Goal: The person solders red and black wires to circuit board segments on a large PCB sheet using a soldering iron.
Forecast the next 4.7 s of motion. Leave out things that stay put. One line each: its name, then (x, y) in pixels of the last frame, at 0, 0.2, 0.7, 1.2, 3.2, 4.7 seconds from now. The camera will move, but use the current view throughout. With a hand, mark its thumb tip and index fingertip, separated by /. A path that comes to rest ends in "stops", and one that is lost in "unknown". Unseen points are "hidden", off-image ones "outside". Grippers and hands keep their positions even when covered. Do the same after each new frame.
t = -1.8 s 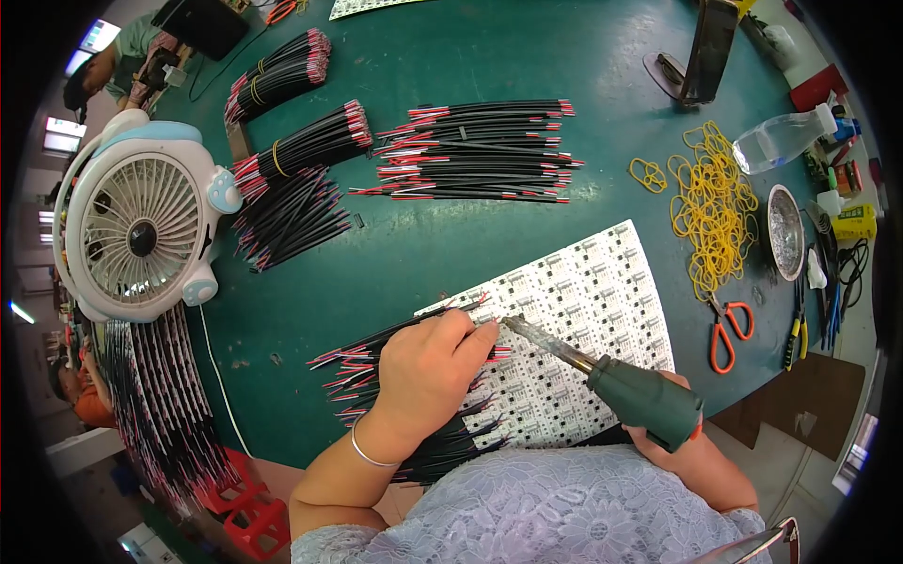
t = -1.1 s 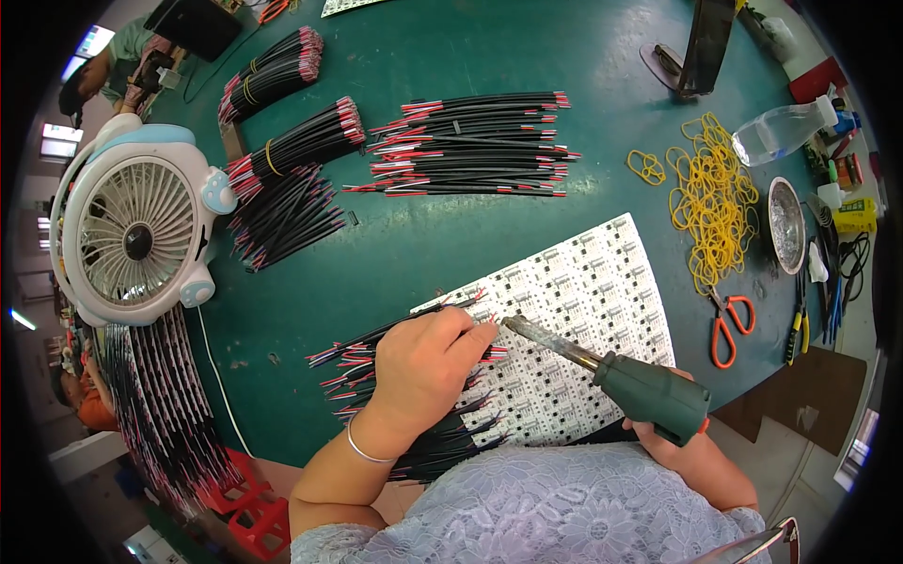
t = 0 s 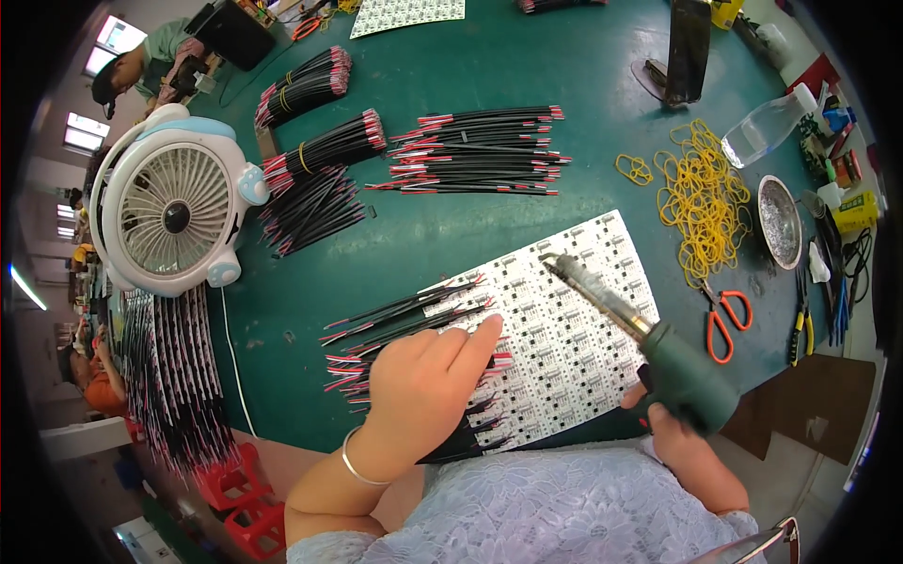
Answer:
green soldering gun: (669, 357) (642, 377) (642, 390) (635, 391) (629, 397) (664, 384)
handful of black wires with red tips: (412, 369) (416, 361) (420, 364) (422, 360) (420, 360) (400, 387)
left hand: (474, 363)/(487, 325) (472, 354)/(484, 332) (477, 356)/(490, 338) (478, 351)/(492, 332) (484, 348)/(491, 335) (459, 374)/(473, 355)
right hand: (639, 410)/(647, 362) (626, 416)/(627, 377) (621, 434)/(611, 411) (621, 423)/(616, 389) (622, 424)/(611, 404) (641, 424)/(649, 382)

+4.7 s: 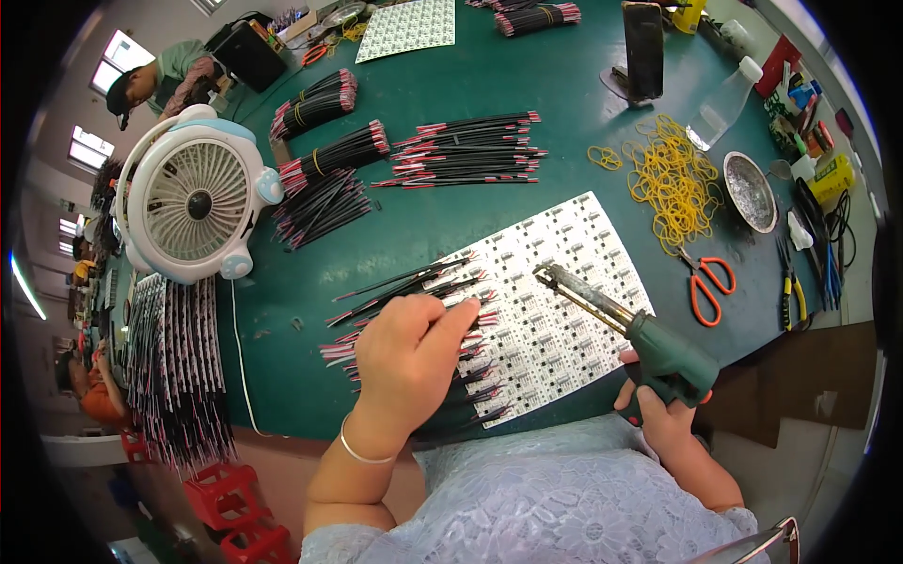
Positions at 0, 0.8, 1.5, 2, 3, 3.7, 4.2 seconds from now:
green soldering gun: (656, 345) (622, 382) (628, 382) (618, 379) (621, 384) (632, 383) (621, 386)
handful of black wires with red tips: (401, 344) (428, 350) stops
left hand: (456, 334)/(468, 309) (479, 344)/(493, 324) (476, 345)/(493, 325) (479, 342)/(494, 326) (478, 345)/(493, 326) (475, 342)/(493, 325) (485, 339)/(493, 329)
right hand: (639, 389)/(642, 346) (607, 430)/(605, 399) (620, 409)/(608, 378) (610, 428)/(606, 395) (611, 429)/(608, 397) (616, 432)/(616, 401) (612, 436)/(612, 405)

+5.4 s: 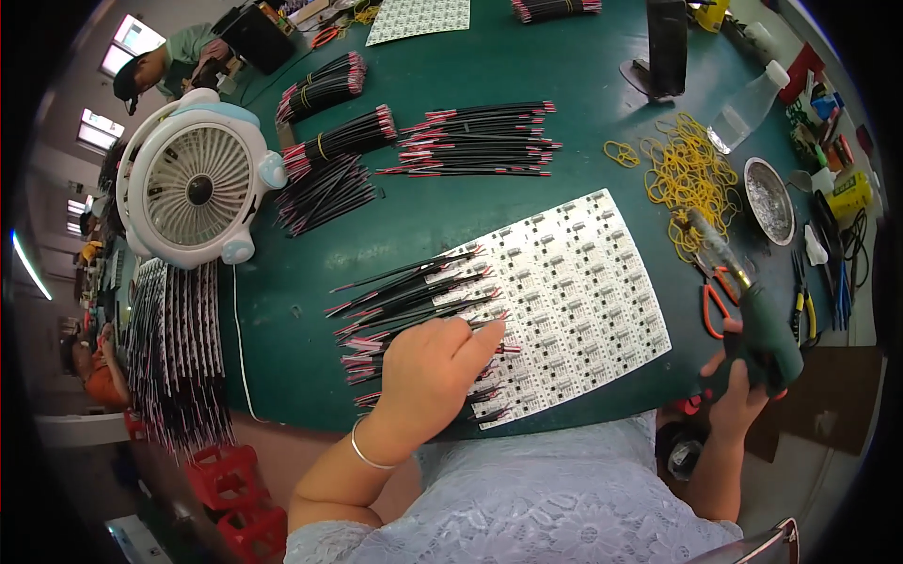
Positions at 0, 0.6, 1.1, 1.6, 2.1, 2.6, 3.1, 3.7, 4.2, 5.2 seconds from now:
green soldering gun: (762, 324) (747, 315) (689, 329) (682, 353) (675, 371) (659, 397) (652, 399) (648, 400) (648, 392) (673, 372)
handful of black wires with red tips: (426, 351) (280, 298) (381, 337) (399, 397) (441, 382) (440, 379) (440, 375) (439, 376) (439, 374) (430, 352)
left hand: (471, 352)/(490, 332) (269, 275)/(274, 250) (424, 318)/(423, 301) (437, 365)/(446, 343) (487, 369)/(497, 348) (483, 362)/(494, 351) (482, 360)/(492, 347) (487, 359)/(491, 346) (487, 358)/(492, 345) (486, 337)/(488, 327)
right hand: (739, 359)/(746, 320) (727, 370)/(725, 325) (677, 377)/(671, 336) (670, 399)/(661, 361) (664, 416)/(658, 370) (645, 445)/(646, 387) (642, 445)/(635, 395) (639, 445)/(634, 396) (642, 441)/(633, 392) (659, 418)/(660, 366)

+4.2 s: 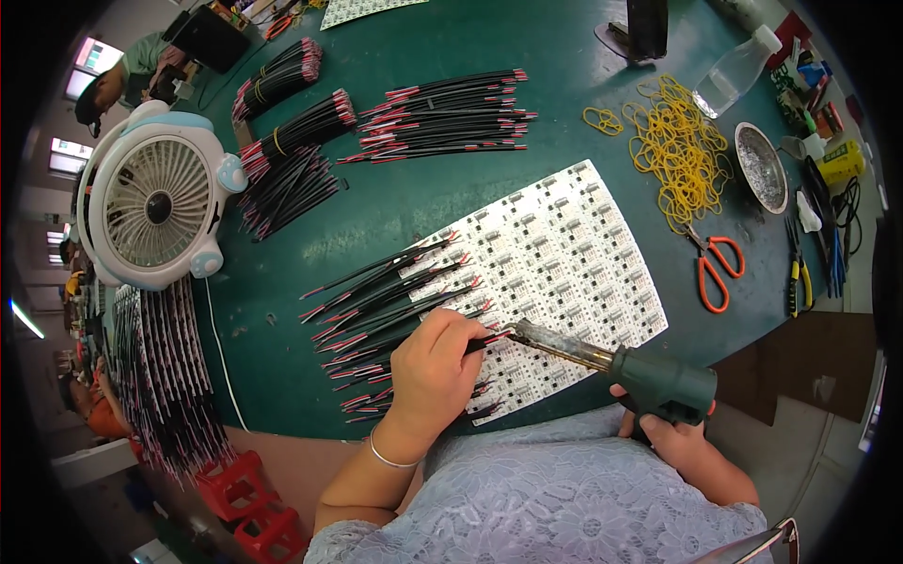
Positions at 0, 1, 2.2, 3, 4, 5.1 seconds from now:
green soldering gun: (646, 372) (671, 351) (677, 372) (647, 377) (642, 394) (644, 395)
handful of black wires with red tips: (425, 371) (411, 351) (431, 384) (439, 368) stops
left hand: (473, 349)/(477, 335) (470, 330)/(470, 320) (474, 359)/(495, 340) (486, 358)/(498, 334) (478, 361)/(496, 336) (486, 353)/(495, 335)
right hand: (643, 422)/(630, 373) (659, 400)/(657, 344) (649, 414)/(651, 369) (631, 416)/(622, 387) (629, 420)/(624, 401) (633, 425)/(626, 400)

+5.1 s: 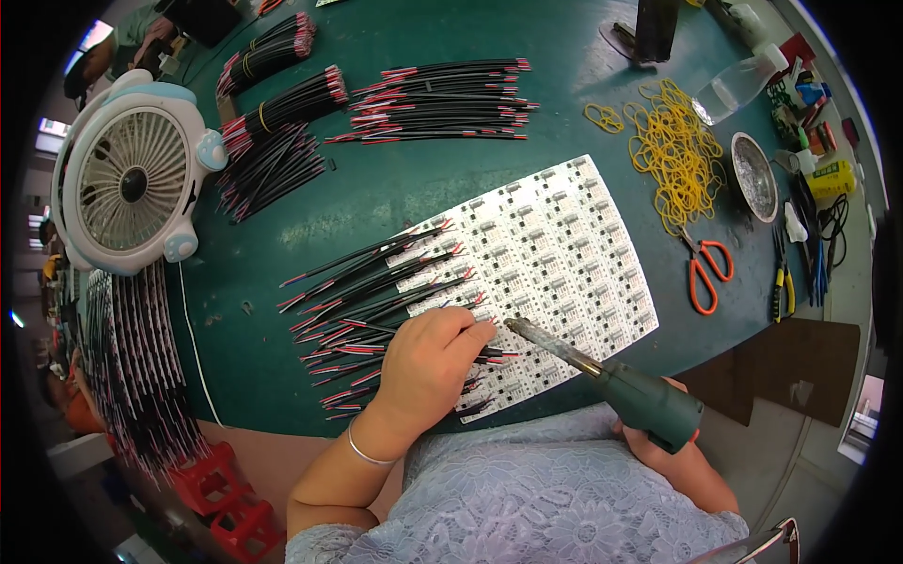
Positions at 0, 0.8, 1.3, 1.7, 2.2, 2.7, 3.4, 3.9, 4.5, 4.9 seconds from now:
green soldering gun: (634, 393) (820, 384) (776, 392) (740, 396) (695, 398) (690, 301) (638, 431) (630, 438) (621, 441) (629, 444)
large white PCB sheet: (525, 282) (525, 282) (525, 282) (525, 282) (525, 282) (525, 282) (534, 308) stops
handful of black wires with red tips: (425, 358) (419, 360) (413, 349) (404, 402) (425, 389) (420, 356) (428, 408) (438, 412) stops
left hand: (475, 348)/(486, 329) (471, 356)/(491, 334) (460, 347)/(485, 324) (458, 383)/(485, 349) (480, 373)/(489, 359) (456, 343)/(480, 325) (484, 394)/(496, 374) (493, 392)/(501, 377) stops
right hand: (622, 423)/(616, 398) (790, 418)/(798, 367) unknown

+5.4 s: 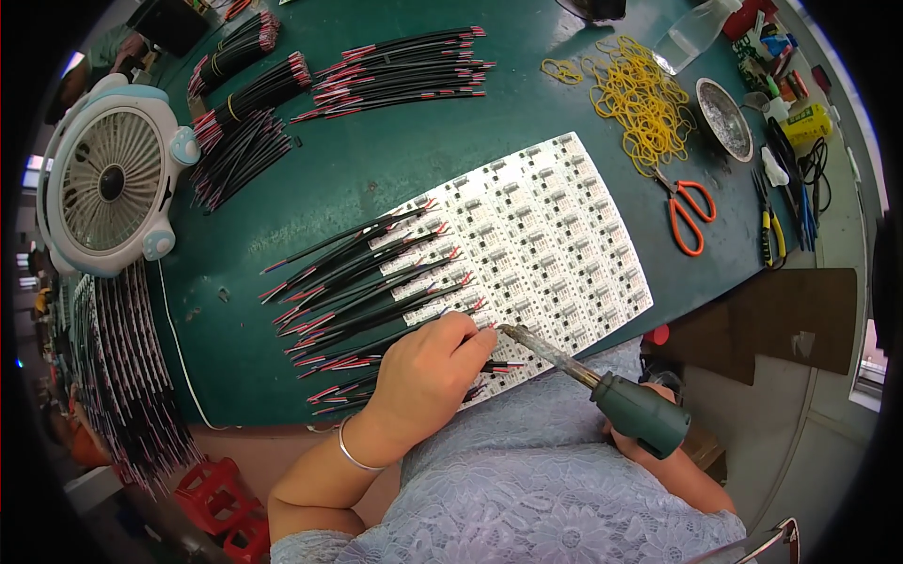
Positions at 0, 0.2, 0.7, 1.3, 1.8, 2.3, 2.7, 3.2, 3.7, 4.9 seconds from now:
green soldering gun: (626, 403) (636, 409) (627, 406) (659, 386) (653, 405) (630, 403) (624, 406) (629, 408) (633, 412) (661, 400)
handful of black wires with red tips: (419, 378) (419, 378) (418, 376) (417, 378) (415, 411) (417, 405) (416, 405) (414, 403) stops
left hand: (467, 359)/(488, 338) (465, 357)/(489, 337) (458, 356)/(488, 338) (464, 368)/(487, 350) (466, 392)/(488, 369) (467, 386)/(493, 359) (469, 384)/(492, 357) (484, 377)/(493, 360) (471, 375)/(492, 359) (467, 376)/(473, 367)
right hand: (604, 416)/(607, 415) (608, 423)/(604, 409) (605, 421)/(606, 413) (627, 410)/(624, 394) (629, 429)/(624, 418) (616, 421)/(615, 411) (610, 428)/(609, 414) (613, 428)/(613, 416) (618, 425)/(617, 415) (633, 425)/(628, 411)

